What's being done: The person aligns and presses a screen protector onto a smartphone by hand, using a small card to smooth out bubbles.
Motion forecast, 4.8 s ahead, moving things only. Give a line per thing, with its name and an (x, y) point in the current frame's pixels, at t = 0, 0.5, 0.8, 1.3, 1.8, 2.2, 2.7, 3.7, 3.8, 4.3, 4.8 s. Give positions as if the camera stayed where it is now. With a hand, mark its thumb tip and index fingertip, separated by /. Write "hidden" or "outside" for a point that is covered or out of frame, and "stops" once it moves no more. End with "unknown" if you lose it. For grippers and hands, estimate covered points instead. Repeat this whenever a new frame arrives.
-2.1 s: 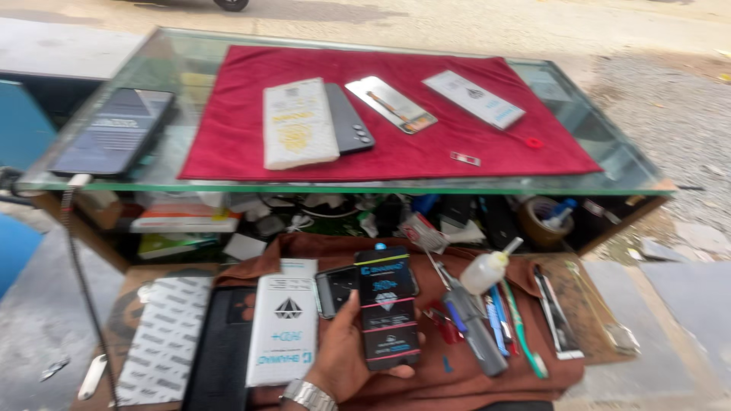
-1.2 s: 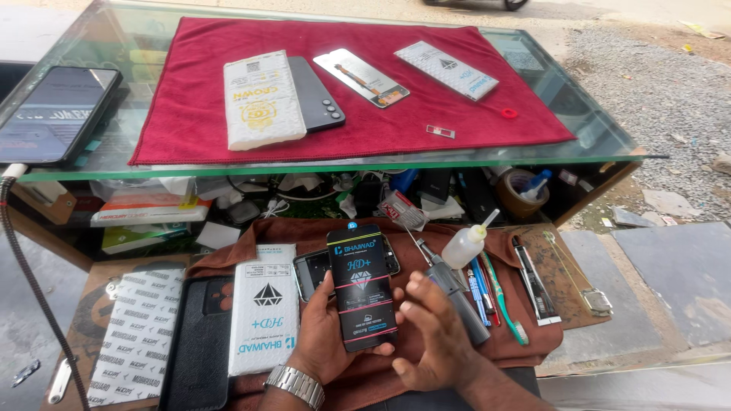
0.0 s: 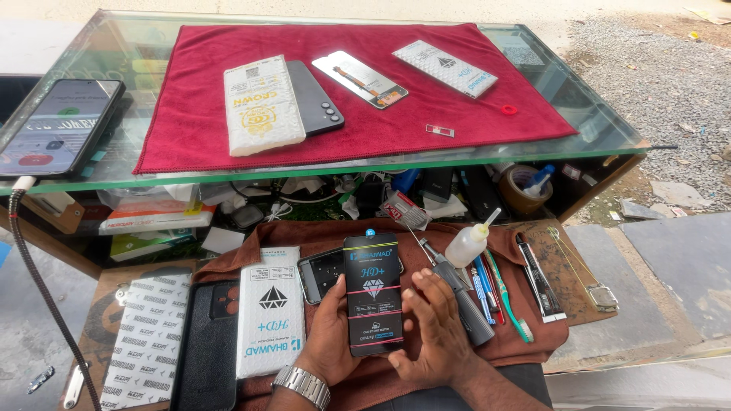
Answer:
smartphone with printed HD+ screen protector: (373, 293) (371, 296) (371, 294) (371, 293) (375, 296) (374, 298) (375, 303) (373, 302) (371, 303) (369, 305) (365, 315)
left hand: (339, 274)/(391, 282) (337, 279)/(392, 285) (337, 277)/(389, 285) (335, 277)/(385, 290) (342, 279)/(388, 291) (340, 279)/(392, 288) (342, 282)/(394, 293) (338, 281)/(390, 291) (338, 281)/(391, 291) (331, 278)/(395, 288) (321, 276)/(387, 290)
right hand: (389, 352)/(404, 292) (384, 354)/(403, 293) (385, 356)/(401, 297) (386, 362)/(386, 311) (393, 350)/(402, 295) (387, 353)/(403, 299) (393, 336)/(410, 279) (391, 336)/(400, 298) (392, 348)/(408, 308) (391, 353)/(408, 303) (385, 320)/(395, 259)

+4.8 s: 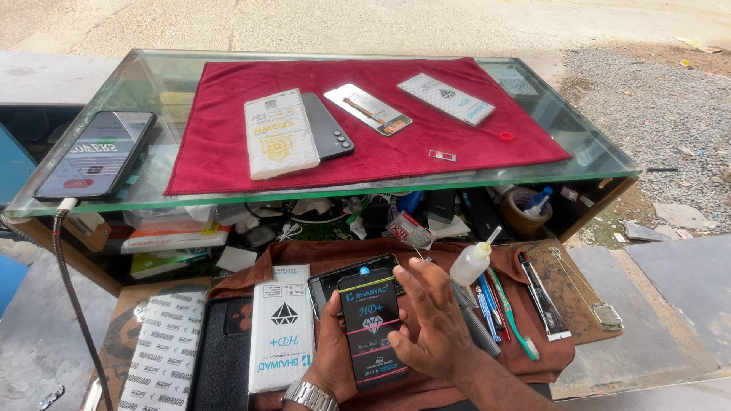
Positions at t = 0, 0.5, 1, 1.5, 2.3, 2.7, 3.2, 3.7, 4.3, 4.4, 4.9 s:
smartphone with printed HD+ screen protector: (372, 328) (374, 332) (374, 331) (376, 334) (375, 329) (375, 329) (375, 328) (375, 325) (378, 325) (381, 323) (378, 310)
left hand: (330, 290)/(394, 304) (333, 291)/(401, 308) (335, 288)/(403, 317) (338, 289)/(403, 308) (336, 287)/(396, 302) (336, 290)/(393, 301) (337, 289)/(396, 303) (334, 289)/(392, 299) (342, 292)/(401, 302) (347, 294)/(402, 303) (341, 291)/(400, 298)
right hand: (392, 332)/(401, 273) (406, 301)/(403, 285) (399, 295)/(396, 294) (403, 298)/(400, 275) (382, 308)/(394, 266) (383, 313)/(395, 267) (400, 309)/(395, 268) (371, 314)/(390, 263) (397, 307)/(397, 263) (406, 305)/(401, 264) (403, 341)/(419, 276)

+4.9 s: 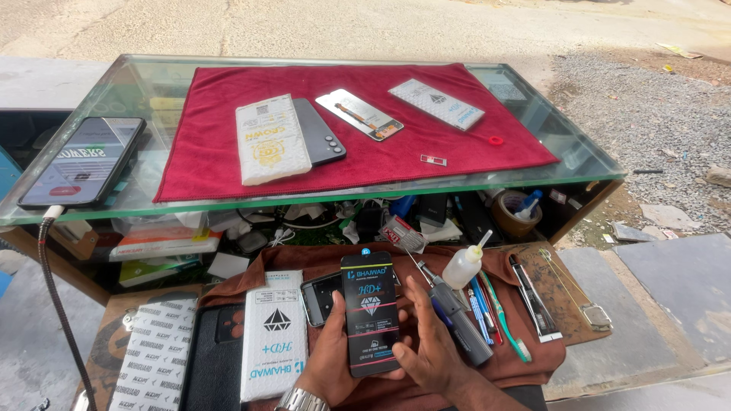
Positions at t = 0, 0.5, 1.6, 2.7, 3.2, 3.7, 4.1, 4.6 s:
smartphone with printed HD+ screen protector: (370, 313) (362, 302) stops
left hand: (333, 294)/(393, 300) (326, 296)/(366, 292) (335, 302)/(364, 296) stops
right hand: (395, 344)/(411, 278) (388, 355)/(407, 288) (379, 362)/(389, 326) (379, 358)/(396, 296) stops

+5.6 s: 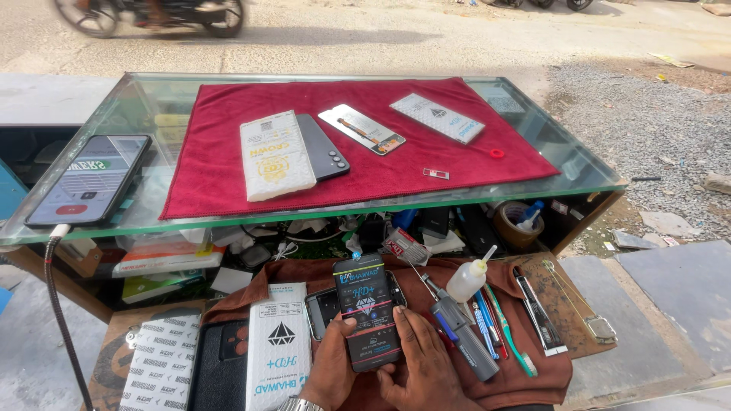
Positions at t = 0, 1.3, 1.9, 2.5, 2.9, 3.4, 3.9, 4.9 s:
right hand: (383, 372)/(402, 308) (383, 370)/(391, 338) (381, 370)/(388, 339) (383, 372)/(393, 349) (383, 375)/(391, 347) (384, 374)/(391, 354) (384, 372)/(393, 338) (383, 372)/(393, 346)

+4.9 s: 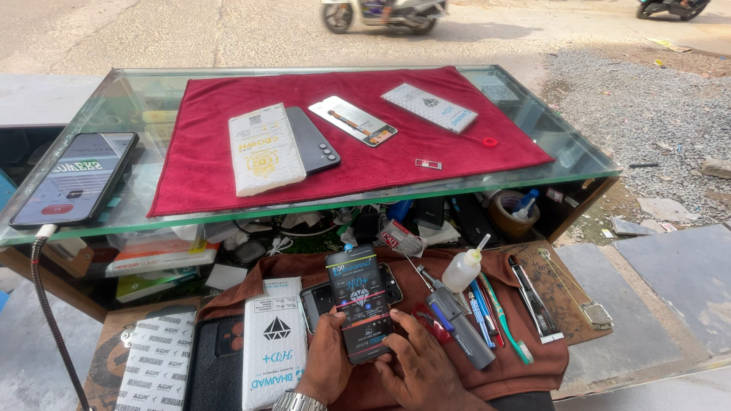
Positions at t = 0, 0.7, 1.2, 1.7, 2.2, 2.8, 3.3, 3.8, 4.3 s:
right hand: (378, 365)/(387, 339) (379, 367)/(387, 324) (380, 366)/(388, 343) (380, 365)/(384, 338) (380, 365)/(385, 325) (380, 365)/(386, 339) (379, 366)/(384, 324) (379, 367)/(385, 330) (378, 366)/(385, 332)

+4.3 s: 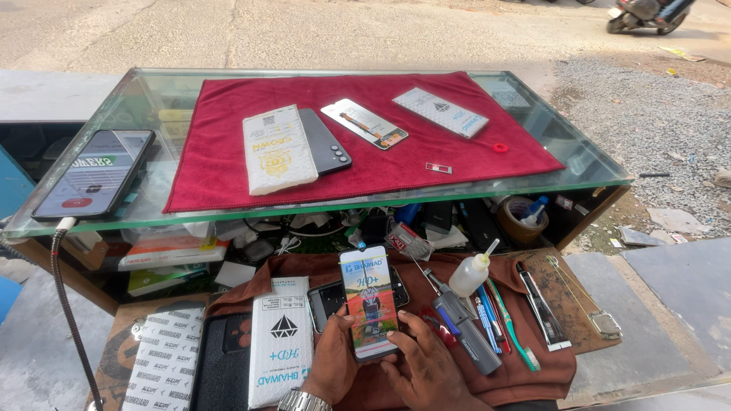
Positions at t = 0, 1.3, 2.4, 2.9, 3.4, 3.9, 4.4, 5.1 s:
left hand: (347, 315)/(373, 301) (343, 308)/(378, 308) (343, 307)/(380, 308) (335, 306)/(373, 303) stops
right hand: (385, 367)/(393, 333) (385, 369)/(405, 321) (384, 369)/(398, 324) (385, 367)/(398, 336) (385, 369)/(405, 321) (385, 368)/(402, 332) (384, 372)/(405, 322) (386, 367)/(402, 319)

